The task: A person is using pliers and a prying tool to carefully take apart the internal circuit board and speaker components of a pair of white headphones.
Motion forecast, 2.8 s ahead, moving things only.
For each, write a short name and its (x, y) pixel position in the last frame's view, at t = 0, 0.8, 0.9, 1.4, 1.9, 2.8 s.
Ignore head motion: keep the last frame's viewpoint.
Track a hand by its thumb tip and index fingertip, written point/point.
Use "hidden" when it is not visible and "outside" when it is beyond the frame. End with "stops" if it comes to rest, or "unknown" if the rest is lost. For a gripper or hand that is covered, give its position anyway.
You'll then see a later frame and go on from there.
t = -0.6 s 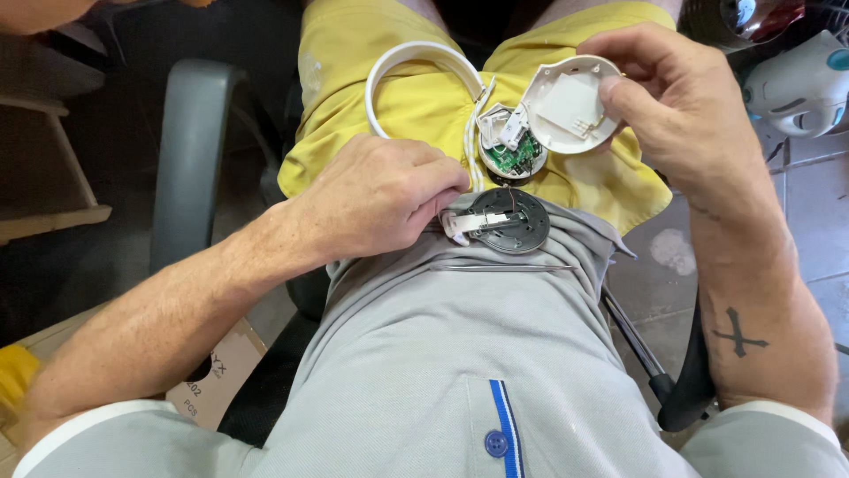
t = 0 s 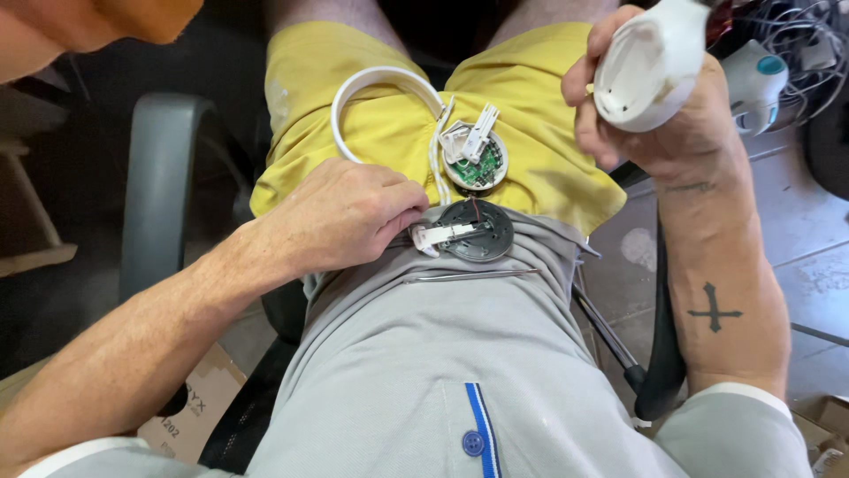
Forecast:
left hand: (417, 215)/(414, 213) (418, 215)/(409, 218) (413, 213)/(407, 217) (414, 204)/(403, 206) (395, 191)/(392, 195) (423, 253)/(437, 221)
right hand: (639, 52)/(592, 51) outside outside outside (540, 145)/(528, 143) (482, 286)/(455, 187)

